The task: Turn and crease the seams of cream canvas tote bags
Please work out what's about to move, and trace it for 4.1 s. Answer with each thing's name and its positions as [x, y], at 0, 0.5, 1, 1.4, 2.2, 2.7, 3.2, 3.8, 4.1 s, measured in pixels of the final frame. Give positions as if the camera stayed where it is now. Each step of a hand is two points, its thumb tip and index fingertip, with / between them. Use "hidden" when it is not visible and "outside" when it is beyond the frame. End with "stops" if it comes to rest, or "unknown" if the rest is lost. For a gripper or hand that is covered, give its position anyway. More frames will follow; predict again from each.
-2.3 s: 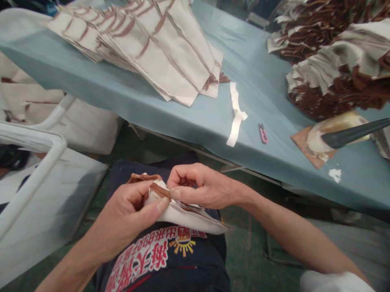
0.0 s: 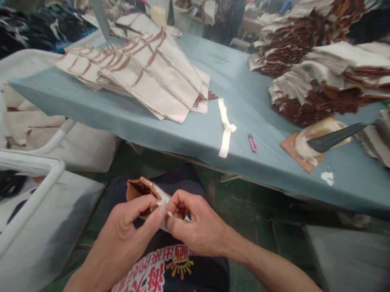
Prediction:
cream canvas tote bag with brown lining: [155, 203] [169, 181] [201, 181] [208, 175] [216, 167] [202, 171] [199, 175] [201, 169] [202, 168]
white tape strip: [226, 128] [226, 128] [226, 128] [226, 125] [229, 125] [226, 125] [227, 121] [226, 106] [229, 67]
right hand: [162, 227]/[170, 221] [187, 190]/[194, 186] [222, 154]/[220, 144] [228, 145]/[224, 149] [232, 136]/[235, 147] [232, 131]/[230, 140] [241, 101]/[242, 107] [244, 63]/[240, 68] [243, 45]/[237, 54]

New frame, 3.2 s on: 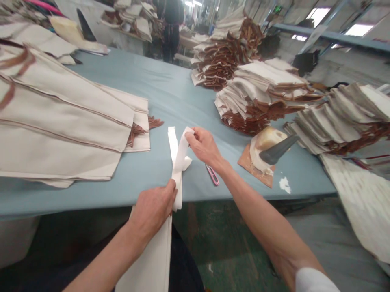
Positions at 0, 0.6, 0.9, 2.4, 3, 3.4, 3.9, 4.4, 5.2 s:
cream canvas tote bag with brown lining: [152, 261] [158, 242] [159, 238] hidden hidden hidden outside hidden hidden
white tape strip: [180, 156] [178, 132] [169, 90] outside hidden hidden outside outside hidden
left hand: [172, 191]/[172, 192] [163, 199]/[176, 182] [163, 201]/[177, 183] unknown
right hand: [187, 134]/[189, 142] [180, 88]/[178, 93] [174, 69]/[170, 78] outside [114, 290]/[138, 242] unknown

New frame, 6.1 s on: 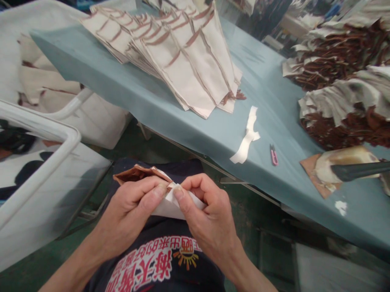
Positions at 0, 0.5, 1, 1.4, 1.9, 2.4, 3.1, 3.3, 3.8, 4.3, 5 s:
cream canvas tote bag with brown lining: [163, 201] [160, 201] [161, 188] [162, 182] [171, 198] [174, 202] [189, 231] [191, 235] [184, 227] [186, 222] [187, 221]
white tape strip: [186, 197] [184, 195] [186, 196] [180, 207] [187, 220] [195, 227] [206, 228] [208, 244] [196, 230] [195, 234] [199, 241]
left hand: [163, 185]/[168, 205] [160, 182]/[173, 196] [166, 190]/[173, 202] [164, 193]/[172, 205] [167, 194]/[172, 211] [178, 200]/[182, 218] [185, 202]/[195, 219] [185, 203]/[197, 223] [169, 197]/[182, 203] [173, 198]/[187, 209] [178, 207]/[197, 205]
right hand: [175, 190]/[179, 199] [174, 185]/[175, 190] [173, 189]/[177, 195] [167, 192]/[177, 196] [167, 203]/[178, 200] [177, 208]/[191, 201] [207, 181]/[203, 186] [203, 209]/[190, 175] [187, 201]/[200, 201] [187, 200]/[196, 202] [191, 210]/[195, 208]

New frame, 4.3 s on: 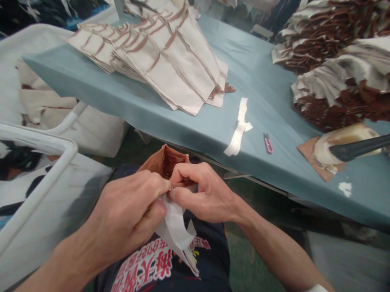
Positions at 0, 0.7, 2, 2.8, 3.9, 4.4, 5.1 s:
cream canvas tote bag with brown lining: [169, 215] [169, 214] [168, 220] [178, 214] [167, 212] [156, 227] [165, 223]
white tape strip: [178, 225] [181, 231] [163, 242] [171, 241] [169, 277] [182, 277] hidden
left hand: [156, 193]/[169, 202] [160, 202]/[178, 198] [152, 199]/[157, 201] [166, 199]/[141, 224] unknown
right hand: [171, 195]/[180, 196] [172, 203]/[178, 201] [166, 209]/[169, 216] [173, 209]/[176, 217] [165, 241]/[176, 253] [158, 243]/[166, 203] [176, 212]/[191, 210]

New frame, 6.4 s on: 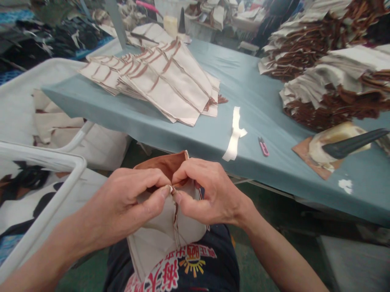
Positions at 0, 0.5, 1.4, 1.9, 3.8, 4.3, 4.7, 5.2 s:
cream canvas tote bag with brown lining: [168, 223] [160, 225] [160, 224] [158, 229] [168, 217] [162, 222] [167, 223] [165, 231]
left hand: [166, 186]/[163, 204] [164, 184]/[156, 208] [170, 195]/[160, 209] [161, 195]/[158, 206] [157, 191]/[163, 192] [161, 185]/[153, 199] [166, 192]/[152, 210] [159, 193]/[140, 217]
right hand: [179, 192]/[178, 195] [156, 202]/[175, 197] [166, 197]/[178, 197] [168, 200]/[177, 198] [178, 192]/[181, 197] [177, 194]/[179, 197] [177, 196]/[181, 201] [189, 189]/[202, 185]

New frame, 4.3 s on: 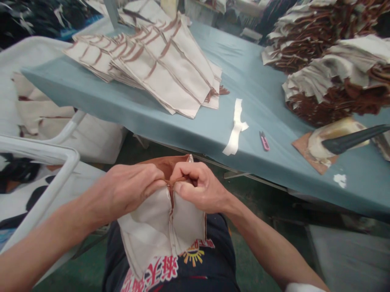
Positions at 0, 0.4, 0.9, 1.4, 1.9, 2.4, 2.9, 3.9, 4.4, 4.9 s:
cream canvas tote bag with brown lining: [163, 219] [169, 220] [167, 229] [163, 211] [177, 214] [174, 209] [170, 203] [172, 204] [172, 208] [173, 207]
left hand: [162, 181]/[152, 195] [167, 188]/[153, 206] [159, 190]/[140, 215] [131, 178]/[125, 197] [160, 190]/[169, 204] [158, 189]/[165, 205] [160, 193]/[168, 208] [169, 192]/[176, 206] [169, 193]/[174, 211] [173, 202]/[163, 218]
right hand: [178, 190]/[180, 193] [178, 192]/[183, 197] [191, 184]/[204, 181] [179, 201]/[191, 197] [171, 204]/[183, 201] [173, 198]/[179, 196] [175, 194]/[182, 199] [185, 195]/[188, 203] [182, 199]/[185, 202] [177, 205]/[183, 209]

